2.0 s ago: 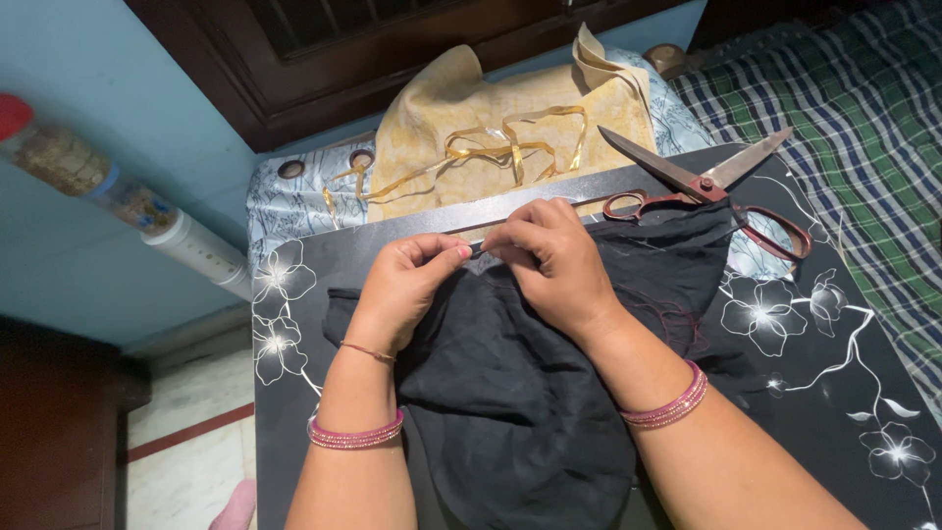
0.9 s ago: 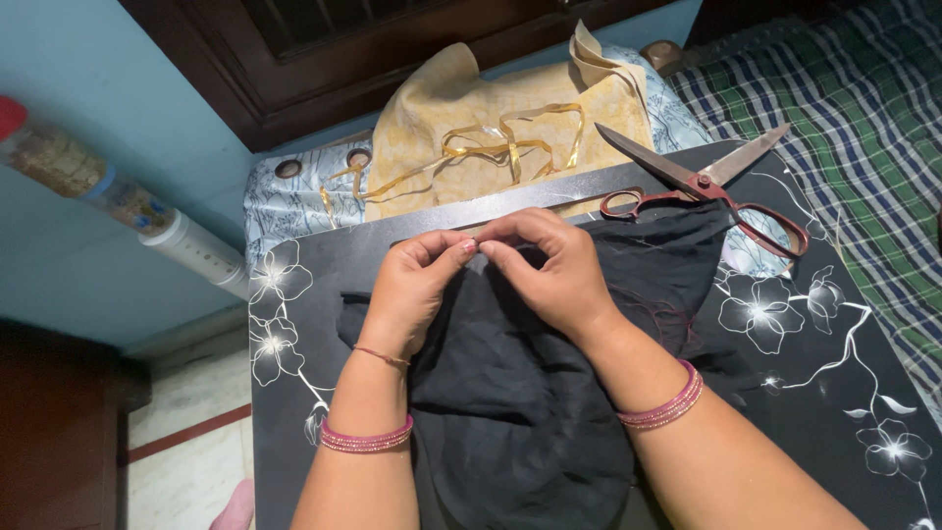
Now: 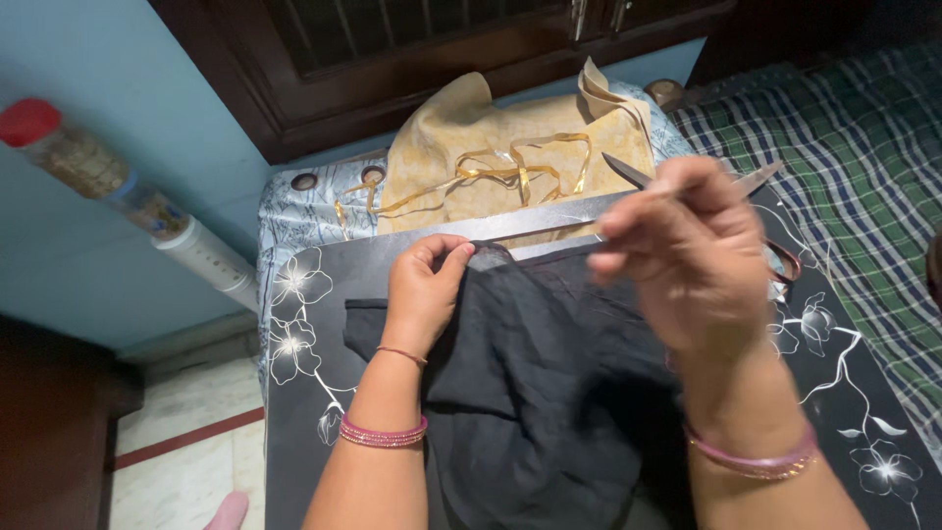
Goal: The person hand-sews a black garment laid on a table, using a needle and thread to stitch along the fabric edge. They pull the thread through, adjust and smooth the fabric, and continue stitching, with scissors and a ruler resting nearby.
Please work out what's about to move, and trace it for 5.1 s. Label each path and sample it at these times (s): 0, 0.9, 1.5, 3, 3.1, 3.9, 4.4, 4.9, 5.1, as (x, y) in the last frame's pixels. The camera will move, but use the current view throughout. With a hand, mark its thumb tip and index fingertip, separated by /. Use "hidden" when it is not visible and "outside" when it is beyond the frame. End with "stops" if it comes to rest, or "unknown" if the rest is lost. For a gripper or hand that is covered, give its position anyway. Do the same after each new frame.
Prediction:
black garment: (545, 375) (529, 371) (526, 380) stops
sewing needle with thread: (603, 224) (505, 261) (513, 264) (484, 273) (484, 273) (483, 272) (490, 267) (485, 266) (482, 269)
left hand: (469, 248)/(467, 250) (475, 268)/(474, 265) (471, 282)/(470, 279) (464, 277)/(469, 274) (464, 276)/(468, 274) (461, 275)/(468, 274) (471, 272)/(480, 268) stops
right hand: (666, 198)/(655, 192) (511, 264)/(513, 259) (518, 265)/(520, 261) (502, 277)/(495, 269) (503, 277)/(495, 268) (507, 276)/(493, 264) (506, 271)/(498, 265) (494, 272)/(492, 264) (489, 275)/(488, 266)

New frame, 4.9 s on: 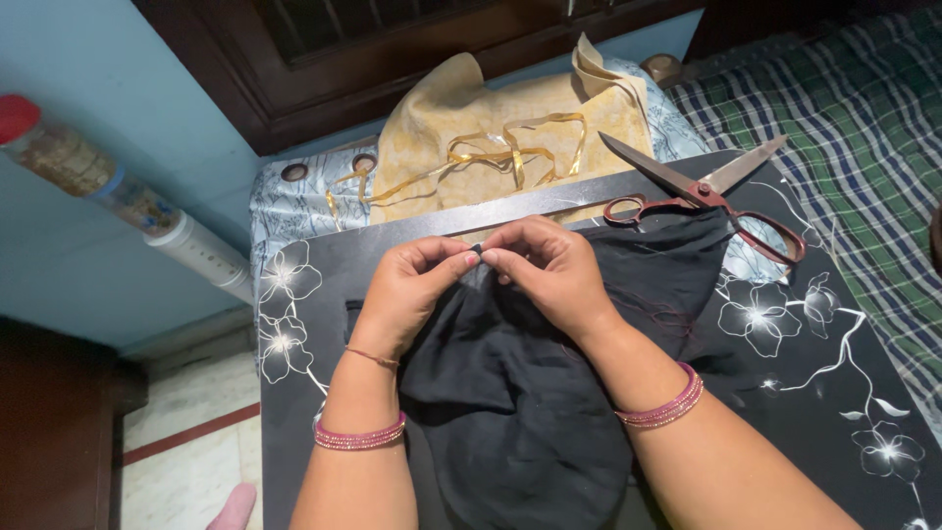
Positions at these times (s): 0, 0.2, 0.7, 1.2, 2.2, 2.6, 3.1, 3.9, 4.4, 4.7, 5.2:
black garment: (525, 368) (525, 368) (527, 366) (561, 351) (535, 363) (527, 367) (514, 369) stops
sewing needle with thread: (481, 253) (478, 256) (474, 255) (785, 144) (519, 238) (499, 226) (471, 251) stops
left hand: (468, 260)/(475, 257) (470, 265)/(475, 261) (470, 256)/(476, 250) (462, 240)/(467, 234) (477, 267)/(475, 261) (466, 264)/(465, 260) (453, 263)/(457, 258) (451, 263)/(455, 258) (451, 265)/(457, 259) (454, 267)/(462, 259) (454, 264)/(465, 258)
right hand: (491, 258)/(489, 251) (486, 262)/(485, 253) (495, 272)/(489, 263) (881, 118)/(864, 131) (522, 238)/(524, 234) (514, 229)/(510, 223) (489, 258)/(477, 248) (498, 260)/(478, 248) (488, 261)/(477, 252) (488, 262)/(478, 252) (479, 261)/(474, 251)

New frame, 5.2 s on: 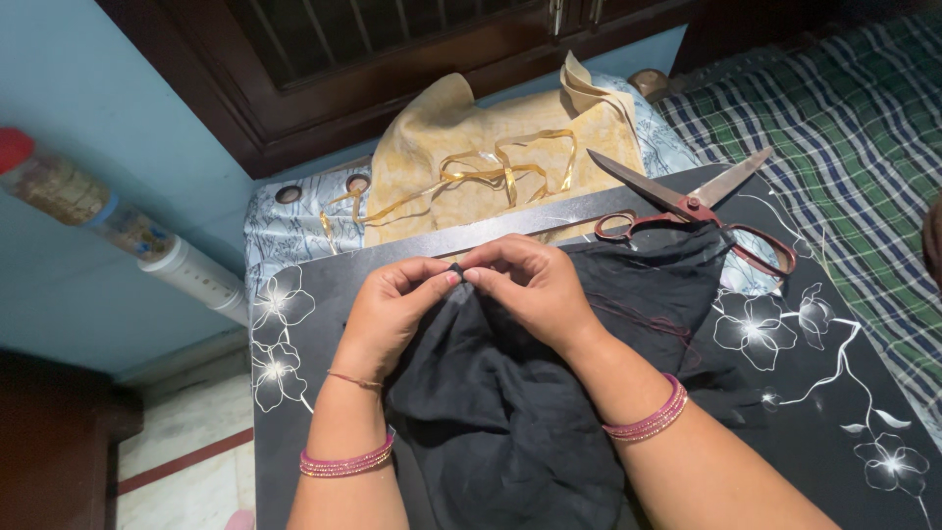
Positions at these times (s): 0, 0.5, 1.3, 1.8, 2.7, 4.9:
black garment: (512, 386) (517, 389) (549, 369) (542, 369) (537, 372) (547, 362)
sewing needle with thread: (461, 271) (455, 278) (743, 158) (602, 206) (469, 251) hidden
left hand: (450, 281)/(460, 275) (454, 282)/(463, 278) (436, 254)/(442, 245) (426, 254)/(432, 246) (457, 256)/(457, 256) (431, 242)/(426, 240)
right hand: (475, 278)/(469, 268) (476, 283)/(466, 272) (878, 122)/(874, 115) outside (479, 254)/(483, 248) (922, 183)/(884, 191)

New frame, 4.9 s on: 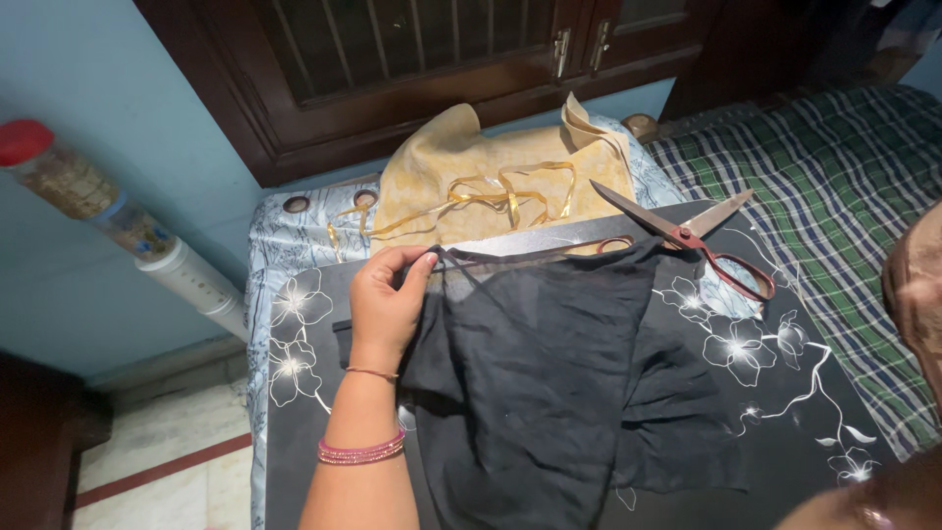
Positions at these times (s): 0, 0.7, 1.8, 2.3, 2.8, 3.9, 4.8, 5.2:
black garment: (537, 383) (524, 388) (516, 392) (510, 393) (510, 399) (514, 395) (509, 392) (503, 394)
sewing needle with thread: hidden (467, 272) (466, 277) (471, 282) (463, 274) (471, 283) (512, 316) (512, 316)
left hand: (431, 259)/(426, 257) (458, 274)/(454, 273) (448, 274)/(447, 269) (441, 274)/(442, 268) (450, 276)/(451, 277) (430, 266)/(424, 269) (421, 265)/(425, 257) (425, 269)/(428, 260)
right hand: (884, 229)/(851, 234) (469, 278)/(480, 262) (467, 286)/(492, 274) (473, 284)/(482, 274) (467, 279)/(473, 271) (480, 290)/(472, 291) (517, 250)/(501, 235) (495, 278)/(495, 284)

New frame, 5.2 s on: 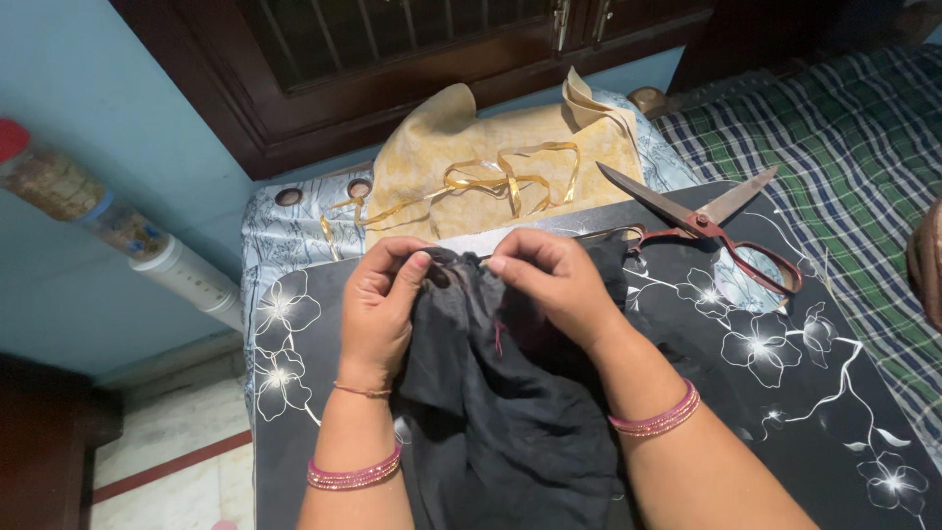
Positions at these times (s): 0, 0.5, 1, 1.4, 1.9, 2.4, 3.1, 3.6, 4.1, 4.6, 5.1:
left hand: (423, 260)/(426, 250) (412, 256)/(412, 249) (400, 254)/(400, 260) (392, 251)/(391, 256) (382, 252)/(378, 252) (472, 272)/(471, 233) (402, 253)/(398, 251) (399, 256)/(394, 252) (395, 255)/(391, 252) (390, 253)/(386, 249) (379, 247)/(376, 245)
right hand: (496, 267)/(497, 273) (516, 249)/(516, 254) (536, 234)/(546, 235) (509, 263)/(515, 259) (515, 260)/(517, 253) (509, 272)/(509, 266) (597, 226)/(594, 199) (554, 247)/(554, 230) (570, 228)/(568, 225) (523, 274)/(519, 252) (528, 264)/(532, 248)

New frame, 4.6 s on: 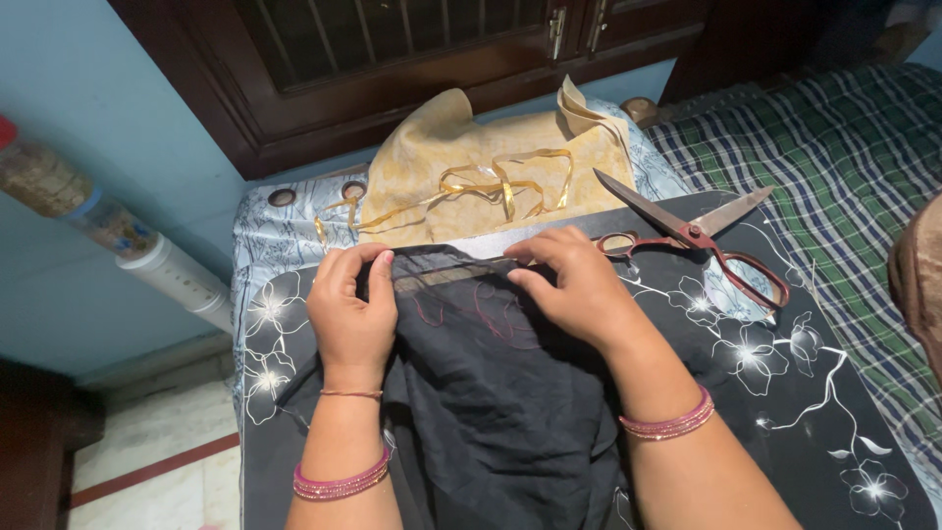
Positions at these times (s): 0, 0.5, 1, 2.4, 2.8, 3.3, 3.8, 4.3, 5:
sewing needle with thread: (483, 309) (483, 309) (483, 309) (569, 216) (567, 234) (504, 267) (500, 254) (499, 253) (502, 245)
left hand: (383, 255)/(380, 251) (372, 250)/(369, 247) (370, 248)/(368, 247) (462, 269)/(458, 267) (453, 265)/(455, 259) (464, 273)/(468, 270) stops
right hand: (515, 279)/(512, 257) (521, 269)/(525, 253) (531, 254)/(532, 241) (614, 197)/(606, 182) (593, 217)/(583, 196) (511, 273)/(505, 227) (510, 258)/(501, 239) (511, 258)/(498, 239) (513, 248)/(499, 240)

